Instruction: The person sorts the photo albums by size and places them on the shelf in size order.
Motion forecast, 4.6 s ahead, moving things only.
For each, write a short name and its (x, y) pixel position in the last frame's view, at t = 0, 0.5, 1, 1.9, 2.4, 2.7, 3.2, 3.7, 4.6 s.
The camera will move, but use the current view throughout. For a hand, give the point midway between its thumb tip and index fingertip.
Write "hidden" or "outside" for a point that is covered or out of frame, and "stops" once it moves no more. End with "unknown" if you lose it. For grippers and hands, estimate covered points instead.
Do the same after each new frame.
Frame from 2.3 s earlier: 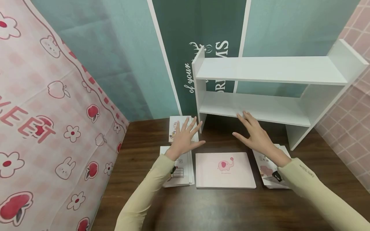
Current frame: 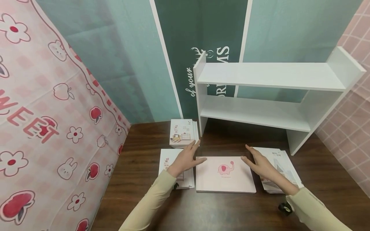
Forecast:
left hand: (207, 151) (206, 152) (205, 156) (204, 162) stops
right hand: (249, 153) (251, 157) (250, 165) (250, 169) (250, 169) unknown

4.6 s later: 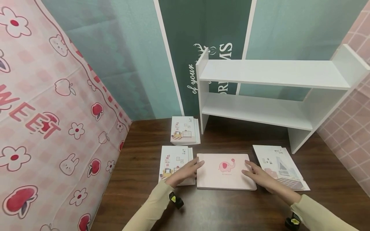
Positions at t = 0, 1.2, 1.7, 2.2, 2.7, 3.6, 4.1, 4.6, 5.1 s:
pink elephant photo album: (226, 171) (225, 169) (224, 170) (225, 170) (224, 170) (224, 167) (224, 164) (224, 162) (224, 159)
left hand: (205, 162) (203, 166) (202, 167) (202, 167) (202, 165) (201, 163) (200, 160) (200, 157) (199, 154)
right hand: (249, 168) (252, 171) (251, 171) (250, 169) (251, 168) (248, 165) (249, 161) (249, 160) (250, 157)

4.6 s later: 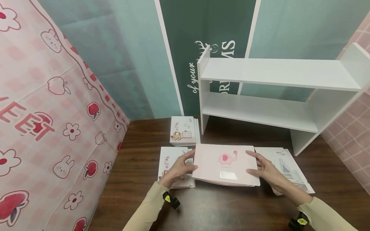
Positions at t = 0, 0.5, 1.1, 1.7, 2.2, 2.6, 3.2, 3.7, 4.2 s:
pink elephant photo album: (226, 165) (226, 161) (227, 158) (229, 155) (229, 153) (229, 152) (230, 150) (229, 148) (230, 146)
left hand: (201, 159) (200, 156) (202, 153) (201, 150) (202, 148) (202, 146) (201, 145) (201, 142) (202, 140)
right hand: (251, 162) (253, 159) (253, 158) (256, 154) (259, 153) (259, 151) (260, 150) (261, 148) (262, 147)

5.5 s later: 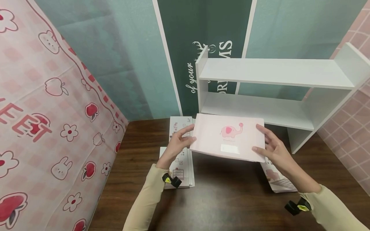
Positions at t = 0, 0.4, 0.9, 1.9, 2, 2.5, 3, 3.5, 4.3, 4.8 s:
pink elephant photo album: (228, 137) (228, 136) (229, 134) (231, 128) (232, 128) (232, 125) (232, 123) (233, 120) (234, 118) (235, 115)
left hand: (199, 132) (199, 131) (199, 129) (200, 124) (201, 124) (200, 122) (200, 120) (200, 117) (199, 114) (199, 111)
right hand: (261, 139) (261, 138) (262, 136) (265, 130) (266, 130) (267, 127) (268, 126) (269, 123) (270, 119) (273, 117)

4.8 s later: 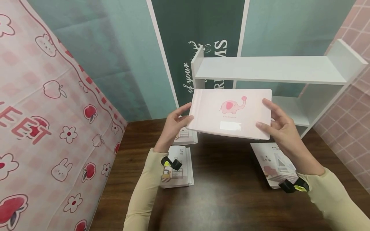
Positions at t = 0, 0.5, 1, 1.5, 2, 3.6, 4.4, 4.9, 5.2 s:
pink elephant photo album: (230, 113) (232, 110) (233, 107) (234, 106) (234, 103) (234, 90) (233, 84) stops
left hand: (196, 110) (196, 108) (196, 104) (199, 103) (197, 100) (195, 84) (193, 82) (199, 86) (201, 90)
right hand: (267, 114) (270, 111) (274, 106) (272, 108) (271, 105) (274, 91) (279, 86) (275, 86) (270, 89)

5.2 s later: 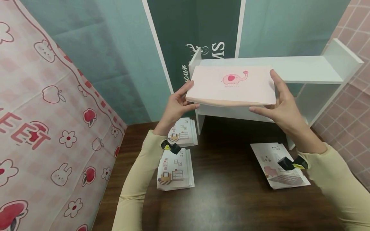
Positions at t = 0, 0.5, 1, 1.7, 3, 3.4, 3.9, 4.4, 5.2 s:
pink elephant photo album: (231, 85) (232, 85) (231, 85) (231, 83) (230, 79) (231, 78) (231, 77) (231, 75) (231, 72)
left hand: (199, 92) (201, 93) (201, 93) (201, 91) (202, 86) (203, 85) (204, 84) (203, 82) (203, 80)
right hand: (267, 90) (262, 93) (259, 98) (257, 97) (255, 91) (255, 90) (255, 88) (255, 86) (254, 83)

